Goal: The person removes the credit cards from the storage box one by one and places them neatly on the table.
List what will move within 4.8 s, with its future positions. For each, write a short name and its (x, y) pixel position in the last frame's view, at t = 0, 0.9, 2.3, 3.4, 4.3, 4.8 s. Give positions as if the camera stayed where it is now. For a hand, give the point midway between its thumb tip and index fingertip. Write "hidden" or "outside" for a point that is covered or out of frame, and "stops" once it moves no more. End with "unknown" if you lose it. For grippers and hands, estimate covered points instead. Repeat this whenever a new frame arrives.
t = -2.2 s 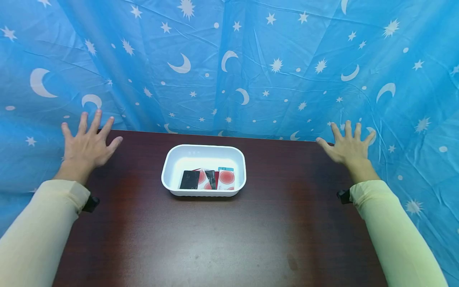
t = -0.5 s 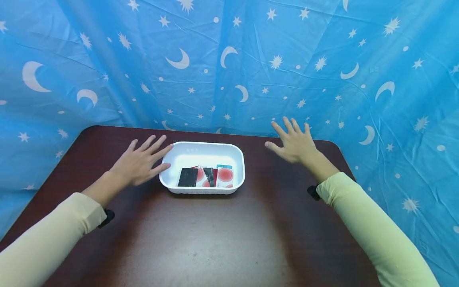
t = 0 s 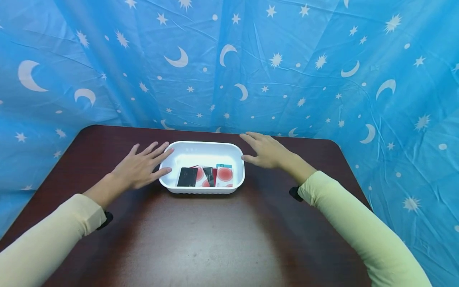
white card with red circles: (224, 178) (224, 178) (224, 178) (223, 177) (230, 171) (236, 155)
right hand: (236, 146) (220, 161) (214, 167) (213, 168) (226, 160) (236, 145)

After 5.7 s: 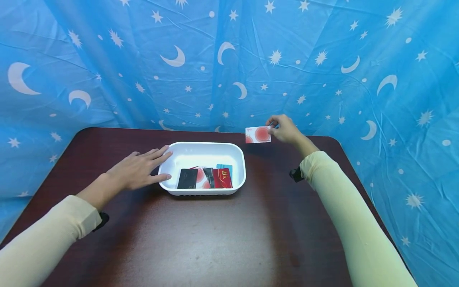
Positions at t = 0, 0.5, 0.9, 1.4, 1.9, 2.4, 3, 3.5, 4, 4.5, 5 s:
white card with red circles: (258, 135) (260, 145) (262, 147) (262, 149) stops
right hand: (262, 128) (264, 138) (267, 141) (267, 144) (265, 147) (265, 146) (254, 132) (231, 141) (216, 153) (211, 165) (210, 170)

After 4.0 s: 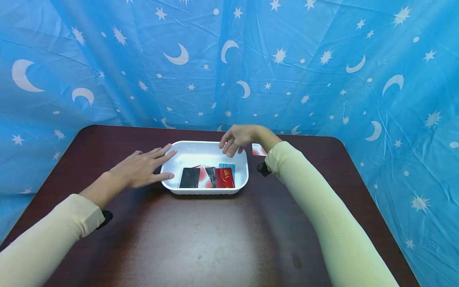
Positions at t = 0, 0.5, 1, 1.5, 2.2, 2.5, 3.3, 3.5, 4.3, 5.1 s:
red VIP card: (224, 178) (224, 178) (224, 178) (225, 178) (224, 177) (225, 177) (228, 175) (227, 168) (249, 127) (276, 125)
right hand: (219, 153) (213, 164) (213, 169) (212, 169) (212, 168) (213, 167) (219, 163) (222, 155) (253, 116) (281, 115)

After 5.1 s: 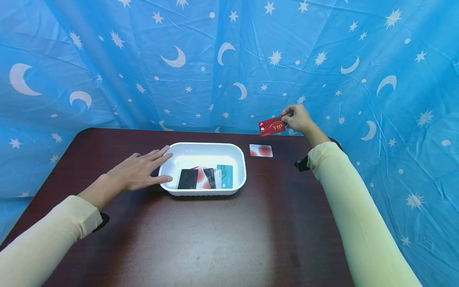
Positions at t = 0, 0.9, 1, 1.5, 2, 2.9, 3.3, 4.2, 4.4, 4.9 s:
red VIP card: (273, 126) (284, 142) (285, 143) (286, 149) (285, 150) (283, 151) stops
right hand: (277, 116) (289, 131) (290, 133) (291, 140) (291, 144) (288, 148) (288, 148) (265, 122) (254, 123) (228, 133)

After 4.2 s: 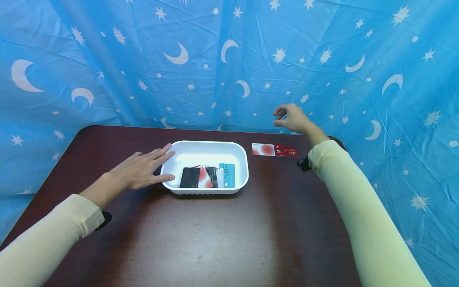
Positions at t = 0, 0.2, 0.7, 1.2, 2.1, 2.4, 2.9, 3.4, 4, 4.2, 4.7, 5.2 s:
right hand: (268, 120) (257, 122) (230, 131) (221, 149) (217, 161) (216, 162) (213, 164) (211, 166) (212, 169) (212, 169) (215, 167) (219, 163)

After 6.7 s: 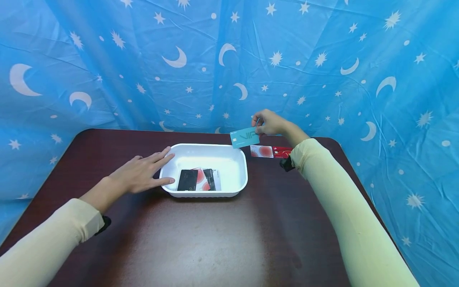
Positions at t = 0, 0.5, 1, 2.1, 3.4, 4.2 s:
teal VIP card: (245, 138) (257, 144) (261, 153) (266, 161) stops
right hand: (250, 130) (262, 137) (265, 147) (270, 157) (268, 160) (268, 163)

